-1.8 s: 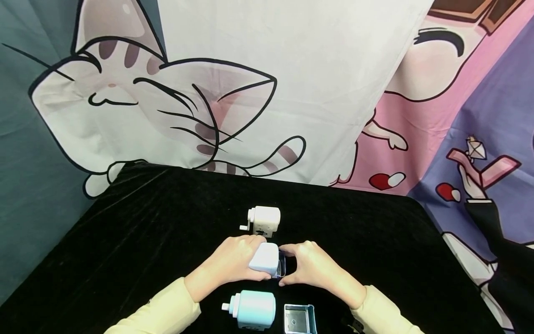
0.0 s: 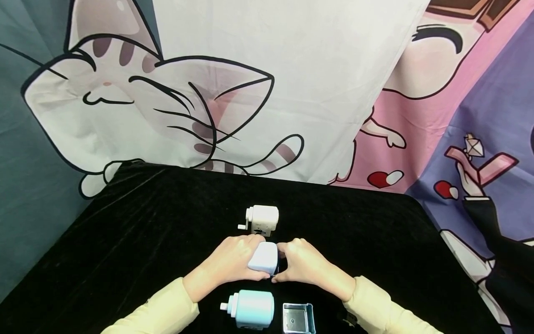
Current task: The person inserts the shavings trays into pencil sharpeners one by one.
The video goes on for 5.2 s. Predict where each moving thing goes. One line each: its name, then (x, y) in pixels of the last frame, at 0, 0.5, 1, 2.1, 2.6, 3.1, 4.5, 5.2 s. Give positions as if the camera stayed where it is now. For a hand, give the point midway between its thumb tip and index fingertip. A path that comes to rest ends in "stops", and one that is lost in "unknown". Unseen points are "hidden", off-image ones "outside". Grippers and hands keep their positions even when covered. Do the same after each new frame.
right hand: (273, 270) (272, 270) (271, 271) (271, 270) (269, 270) (270, 268) (282, 266) (286, 274)

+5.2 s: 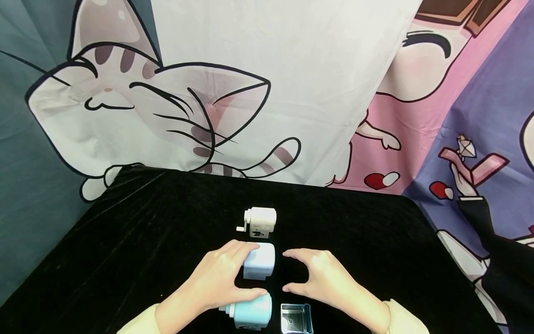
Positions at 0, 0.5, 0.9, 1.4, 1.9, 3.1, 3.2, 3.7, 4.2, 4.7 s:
left hand: (262, 271) (265, 290) (264, 298) (261, 304) (260, 307) (260, 311) stops
right hand: (283, 273) (288, 288) (290, 300) (293, 312) (296, 320) (301, 327) stops

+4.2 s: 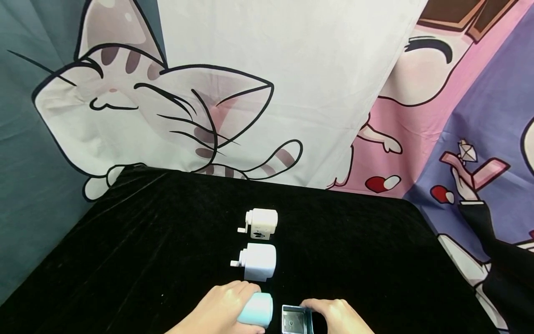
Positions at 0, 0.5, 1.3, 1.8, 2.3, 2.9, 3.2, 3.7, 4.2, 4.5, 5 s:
teal transparent shavings tray: (297, 320) (297, 319) (288, 319) (284, 319) (283, 319) (281, 317) (280, 318) (279, 317) stops
right hand: (301, 330) (301, 329) (292, 328) (287, 327) (285, 327) (283, 325) (282, 325) (278, 324) (274, 323) (273, 322) (269, 320)

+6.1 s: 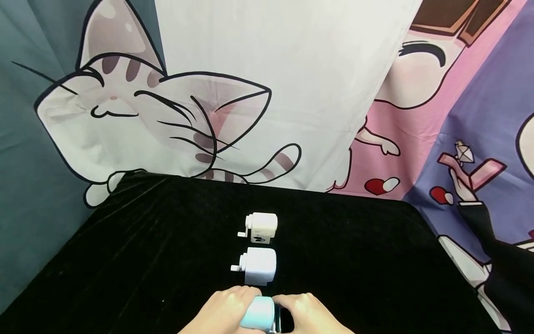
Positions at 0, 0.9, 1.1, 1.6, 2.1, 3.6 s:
right hand: (266, 325) (264, 326) (263, 326) (260, 325) (258, 321) (254, 323)

